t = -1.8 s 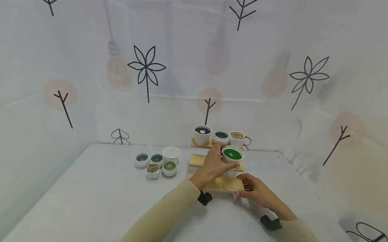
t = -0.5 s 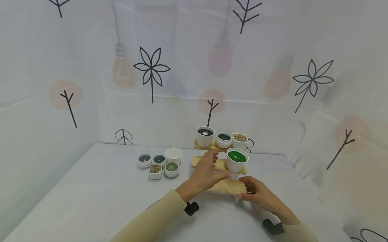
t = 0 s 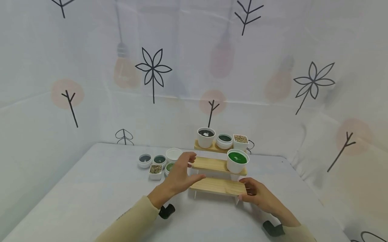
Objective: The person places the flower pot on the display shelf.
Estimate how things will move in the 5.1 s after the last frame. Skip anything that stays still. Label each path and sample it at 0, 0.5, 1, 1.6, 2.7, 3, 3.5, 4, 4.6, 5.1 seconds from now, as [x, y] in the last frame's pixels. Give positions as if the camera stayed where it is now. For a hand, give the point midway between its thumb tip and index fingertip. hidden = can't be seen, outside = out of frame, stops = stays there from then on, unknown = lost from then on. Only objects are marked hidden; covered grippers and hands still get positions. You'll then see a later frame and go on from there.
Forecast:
square white pot with pebbles: [156, 172] [156, 172] [156, 172] [156, 171] [155, 171] [155, 172] [155, 171] [157, 169] [167, 166] [188, 161]
left hand: [207, 166] [180, 163] [169, 165] [165, 168] [163, 170] [163, 170] [163, 170] [163, 169] [174, 166] [196, 162]

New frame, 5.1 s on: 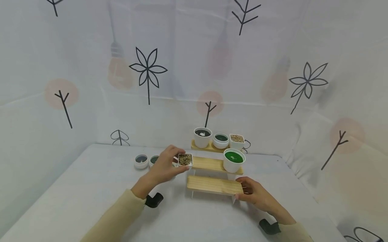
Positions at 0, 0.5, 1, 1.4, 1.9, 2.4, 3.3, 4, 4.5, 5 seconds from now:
square white pot with pebbles: [185, 161] [206, 159] [216, 159] stops
left hand: [193, 162] [214, 160] [224, 160] [226, 159] [226, 159] [225, 159] [208, 165] [187, 165] [179, 166] [177, 168]

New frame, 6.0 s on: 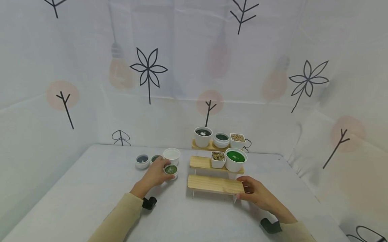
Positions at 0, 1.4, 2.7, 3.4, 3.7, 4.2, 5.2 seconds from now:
small round white pot with light green filling: [171, 172] [172, 167] [196, 158] stops
left hand: [178, 171] [179, 167] [203, 157] [205, 157] [205, 157] [197, 159] [173, 160]

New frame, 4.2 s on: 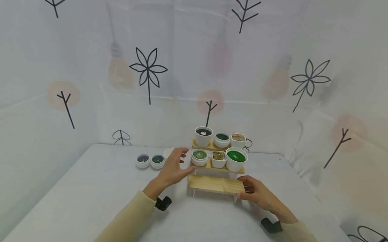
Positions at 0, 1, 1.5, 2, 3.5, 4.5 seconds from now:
left hand: [198, 159] [174, 160] [163, 156] [155, 156] [149, 159] [148, 160]

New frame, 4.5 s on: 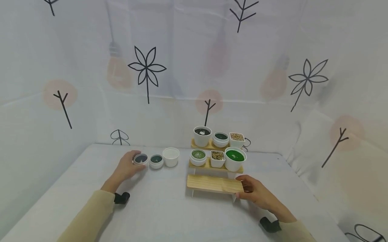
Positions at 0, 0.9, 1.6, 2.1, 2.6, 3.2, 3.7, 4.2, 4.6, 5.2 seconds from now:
small round white pot with dark gray filling: [141, 160] [169, 169] [191, 177] [210, 183] [224, 183] [228, 182] stops
left hand: [147, 160] [176, 170] [199, 178] [219, 184] [232, 184] [236, 182] [237, 182] [237, 182] [230, 183] [206, 173]

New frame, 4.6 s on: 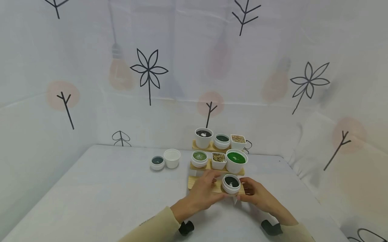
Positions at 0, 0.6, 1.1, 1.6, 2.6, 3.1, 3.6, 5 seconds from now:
small round white pot with dark green filling: [158, 163] [158, 163] [158, 163] [158, 163] [157, 162] [157, 161] [155, 162] [184, 175]
left hand: [231, 185] [207, 174] [184, 168] [169, 163] [166, 161] [165, 162] [163, 162] [193, 176]

